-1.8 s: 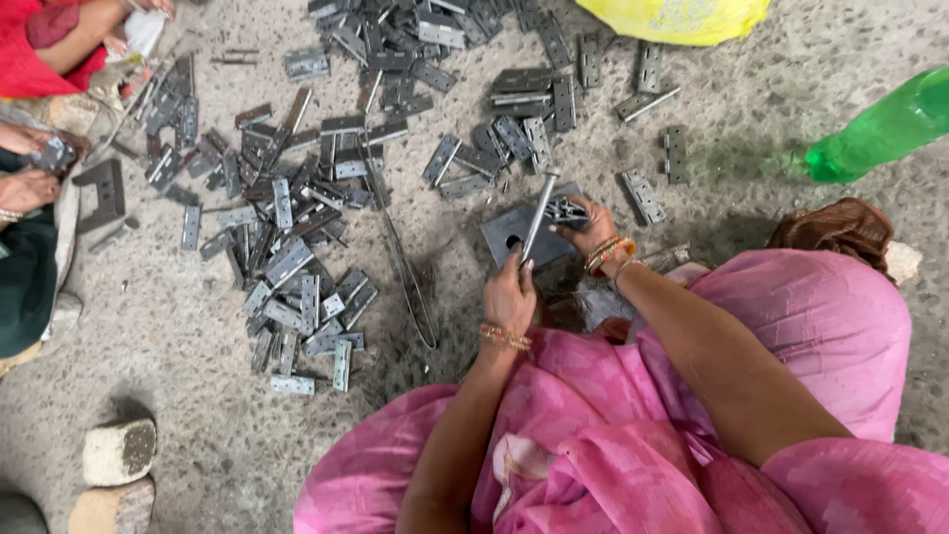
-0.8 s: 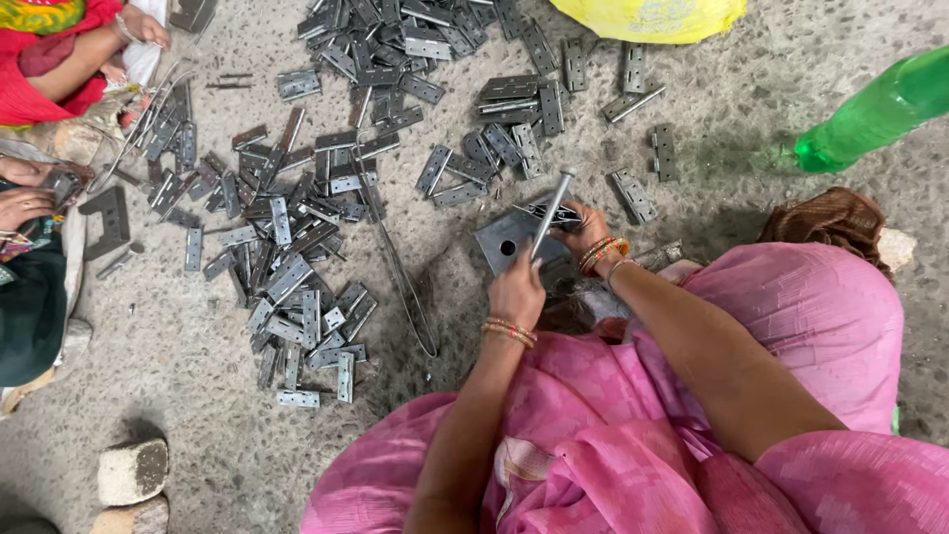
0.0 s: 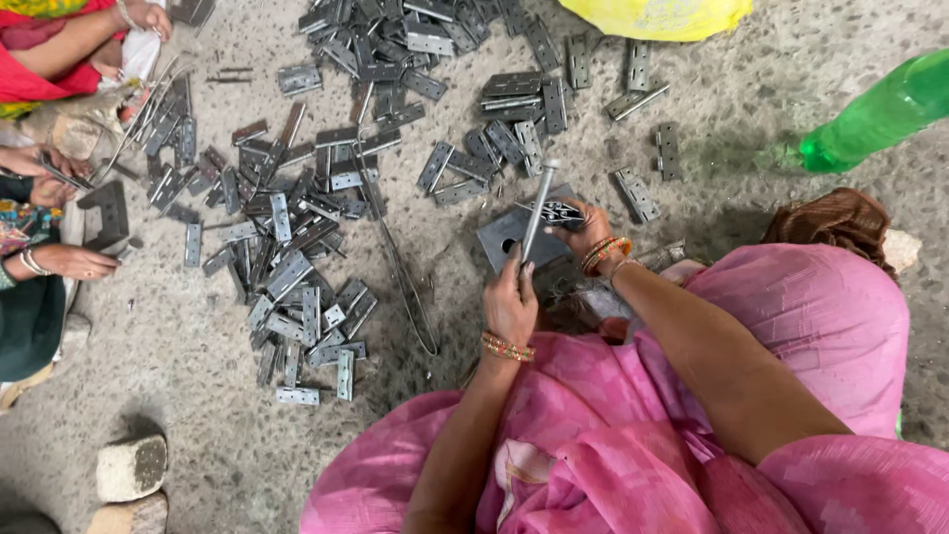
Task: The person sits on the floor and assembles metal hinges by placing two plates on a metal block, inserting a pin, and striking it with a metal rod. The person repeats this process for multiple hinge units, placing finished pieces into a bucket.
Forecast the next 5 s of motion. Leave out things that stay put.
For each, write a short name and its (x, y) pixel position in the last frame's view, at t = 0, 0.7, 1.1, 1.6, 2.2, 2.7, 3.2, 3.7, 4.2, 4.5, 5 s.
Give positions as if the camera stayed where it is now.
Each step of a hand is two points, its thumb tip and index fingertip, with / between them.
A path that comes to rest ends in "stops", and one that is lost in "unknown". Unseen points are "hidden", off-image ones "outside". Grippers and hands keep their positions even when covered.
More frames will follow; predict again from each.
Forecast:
metal striking rod with bolt head: (538, 211) (527, 196) (517, 209) (526, 213) (502, 206) (506, 208) (502, 187) (462, 235) (478, 233) (474, 261) (474, 261)
stack of metal hinges: (560, 214) (573, 211) (576, 207) (577, 207) (576, 205) (598, 198) (638, 135) (637, 140) (624, 167) (606, 186) (598, 192)
left hand: (526, 267)/(518, 243) (536, 259)/(527, 234) (531, 259)/(522, 239) (538, 258)/(530, 240) (528, 253)/(518, 233) (559, 249)/(553, 228) (584, 171)/(581, 166) (534, 223)/(530, 220) (540, 247)/(529, 244) (576, 226)/(547, 197) (595, 207)/(574, 179)
right hand: (537, 226)/(540, 195) (547, 224)/(551, 198) (553, 222)/(558, 191) (552, 220)/(555, 193) (555, 220)/(558, 189) (576, 216)/(584, 180) (628, 150)/(632, 129) (627, 153)/(630, 126) (611, 182)/(615, 150) (591, 200)/(597, 169) (589, 207)/(595, 193)

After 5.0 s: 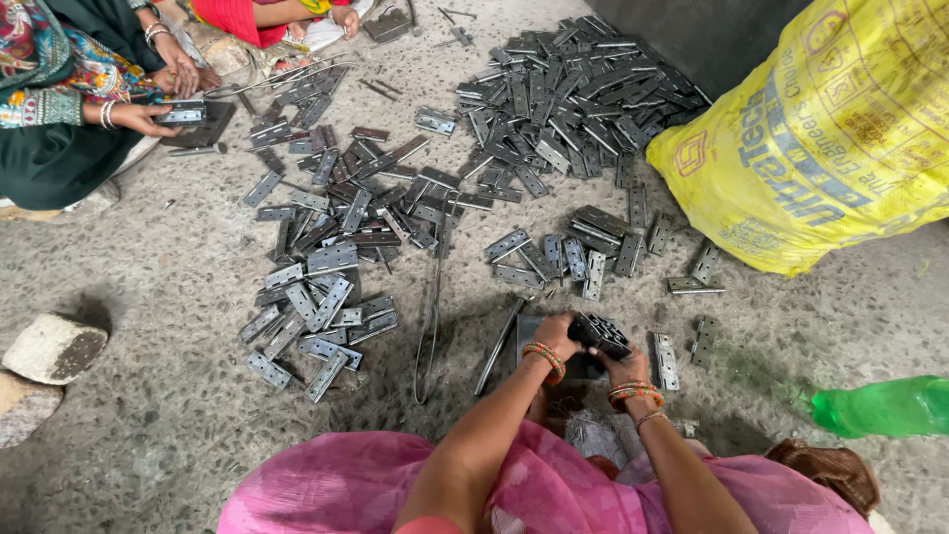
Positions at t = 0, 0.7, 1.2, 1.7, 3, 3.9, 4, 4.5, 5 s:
stack of metal hinges: (598, 335) (598, 333) (585, 315) (528, 372) (516, 287) hidden hidden hidden hidden
left hand: (588, 347)/(582, 312) (594, 344)/(579, 320) (579, 329)/(572, 315) (525, 410)/(522, 372) (523, 328)/(499, 289) outside (1, 505)/(8, 490) (399, 235)/(402, 233) (468, 329)/(471, 333)
right hand: (584, 344)/(594, 335) (581, 344)/(593, 339) (577, 328)/(584, 323) (527, 399)/(550, 376) (688, 264)/(683, 246) unknown

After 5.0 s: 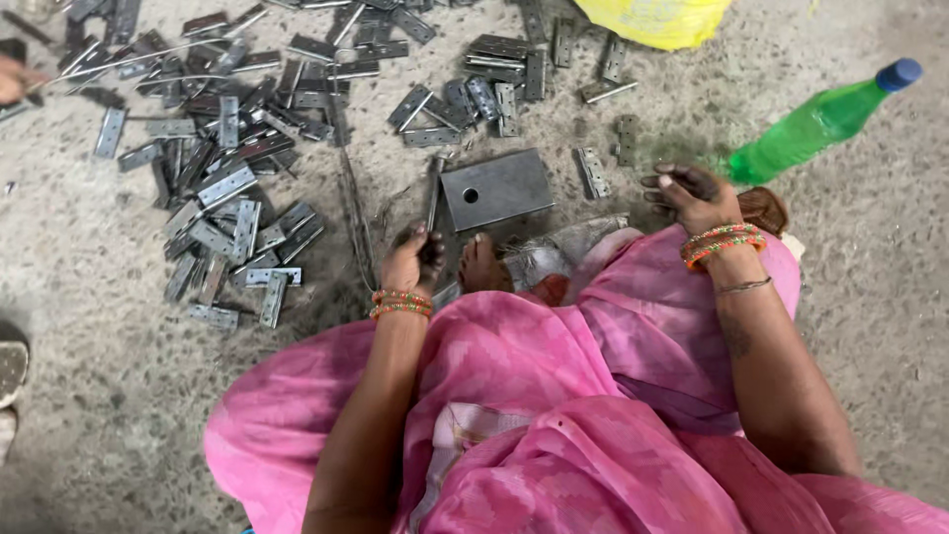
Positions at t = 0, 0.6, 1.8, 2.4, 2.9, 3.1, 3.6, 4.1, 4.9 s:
metal striking rod with bolt head: (433, 196) (433, 196) (433, 196) (433, 196) (433, 196) (433, 196) (433, 196) (433, 196) (414, 218)
steel butt hinge: hidden hidden hidden (457, 218) (506, 216) (507, 201) (512, 187) (522, 211) (506, 212)
left hand: (420, 224)/(425, 227) (420, 259)/(421, 253) (454, 182)/(438, 172) (449, 221)/(447, 223) (507, 234)/(494, 228) (510, 233)/(498, 229) (517, 224)/(500, 219) (490, 221)/(475, 211) (402, 267)/(388, 259)
right hand: (665, 179)/(658, 166) (597, 150)/(599, 142) (525, 173)/(539, 155) (518, 186)/(529, 170) (507, 192)/(513, 196) (509, 192)/(506, 191) (519, 180)/(509, 180) (516, 192)/(533, 188) (505, 229)/(520, 211)

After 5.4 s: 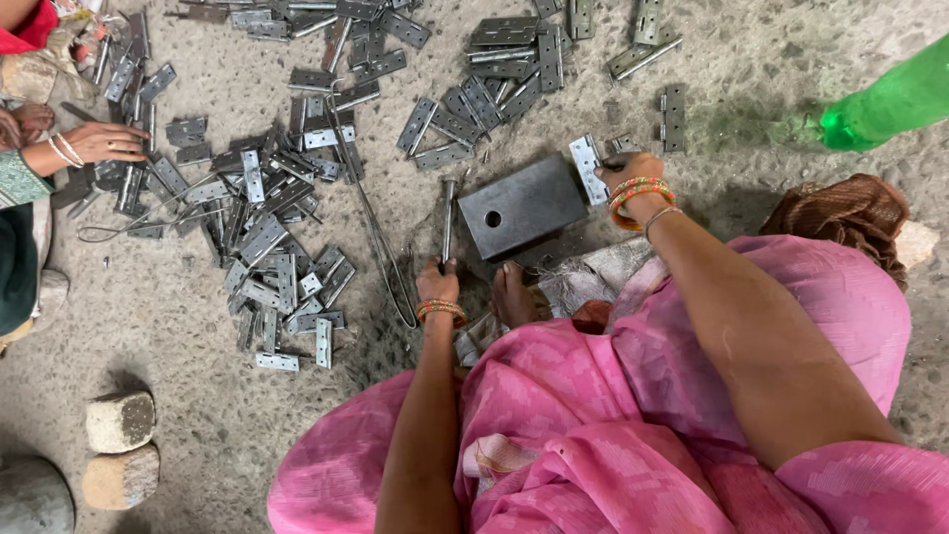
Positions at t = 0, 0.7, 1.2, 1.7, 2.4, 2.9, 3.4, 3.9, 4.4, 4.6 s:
metal striking rod with bolt head: (446, 224) (517, 89) (513, 179) (602, 118) (469, 219) (377, 220) (504, 206) (505, 221) (460, 195) (441, 210)
steel butt hinge: (589, 169) (563, 181) (552, 186) (555, 190) (579, 168) (553, 193) (551, 190) (539, 208) (537, 202) (562, 186)
left hand: (454, 248)/(440, 251) (490, 181)/(480, 165) (482, 216)/(481, 198) (528, 179)/(540, 139) (484, 247)/(480, 253) (443, 250)/(448, 247) (500, 236)/(492, 246) (497, 248)/(485, 257) (467, 241)/(465, 253) (463, 249)/(460, 244)
right hand: (586, 166)/(597, 160) (552, 190)/(568, 182) (546, 193)/(558, 183) (551, 196)/(568, 187) (567, 193)/(595, 158) (565, 206)/(572, 184) (567, 206)/(573, 187) (556, 213)/(563, 197) (552, 218)/(555, 171) (559, 205)/(588, 169)

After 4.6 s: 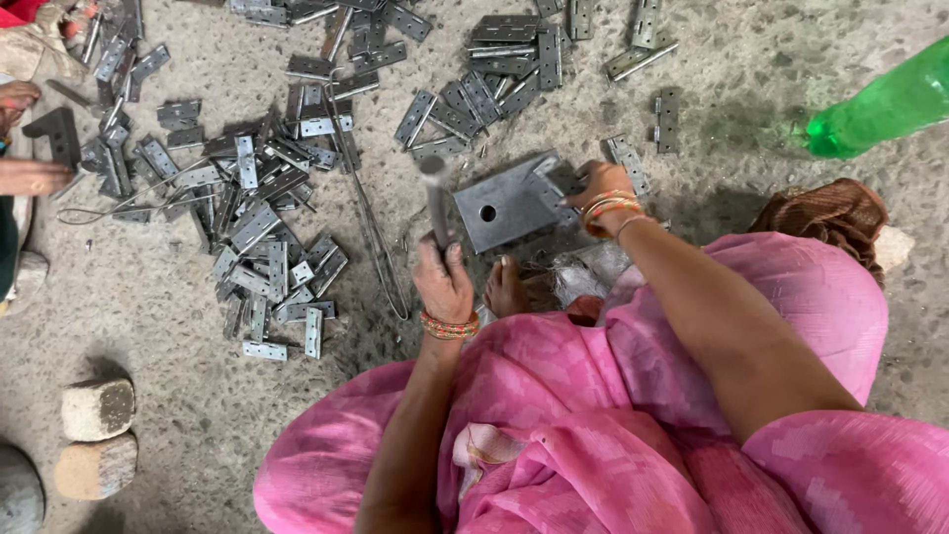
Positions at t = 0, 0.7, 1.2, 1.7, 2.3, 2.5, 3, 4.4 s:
metal striking rod with bolt head: (436, 203) (505, 196) (437, 217) (433, 229) (449, 219) hidden hidden hidden
steel butt hinge: (555, 187) (562, 188) (559, 190) (536, 184) (543, 188) stops
steel butt hinge: (452, 120) (452, 120) (452, 120) (452, 120) (452, 120) (452, 120) hidden (469, 192)
left hand: (455, 245)/(452, 240) (492, 240)/(488, 232) (439, 233)/(431, 247) (435, 257)/(412, 256) (457, 224)/(446, 217) (459, 188)/(444, 185) (464, 120)/(407, 127) (469, 217)/(456, 210)
right hand: (551, 206)/(580, 172) (557, 205)/(605, 194) (549, 201)/(578, 180) (541, 181)/(552, 162) (654, 107)/(655, 88) (631, 129)/(631, 113) (555, 167)/(558, 145) (540, 193)/(544, 179)

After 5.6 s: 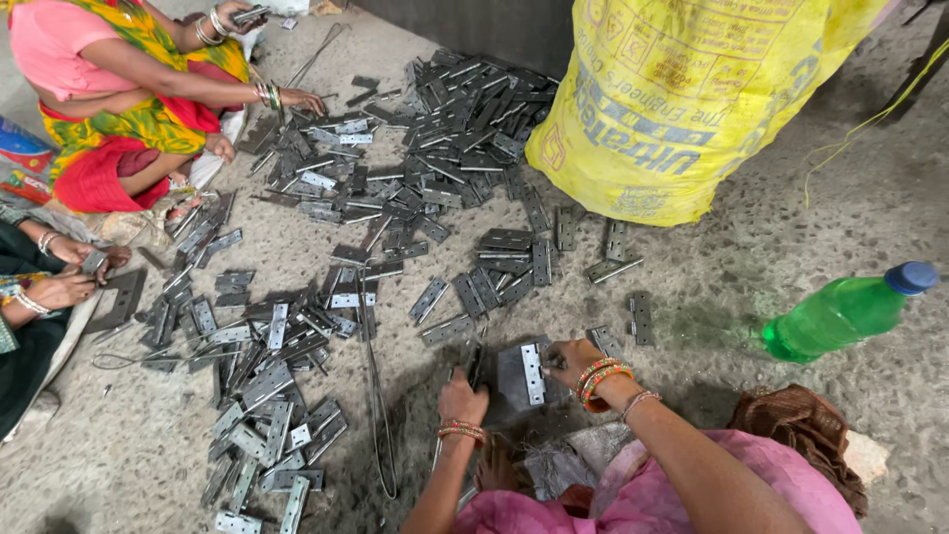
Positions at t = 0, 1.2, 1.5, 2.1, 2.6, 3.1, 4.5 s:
steel butt hinge: (476, 365) (577, 340) (573, 346) (557, 372) (565, 369) (571, 370) (562, 367)
left hand: (485, 382)/(467, 373) (567, 372)/(563, 360) (574, 366)/(571, 361) (562, 387)/(562, 383) (555, 389)/(541, 388) (550, 400)/(543, 384) (448, 325)/(451, 322)
right hand: (542, 371)/(549, 349) (582, 339)/(573, 328) (589, 345)/(574, 329) (569, 364)/(565, 339) (576, 366)/(572, 340) (575, 360)/(581, 339) (558, 366)/(563, 344)

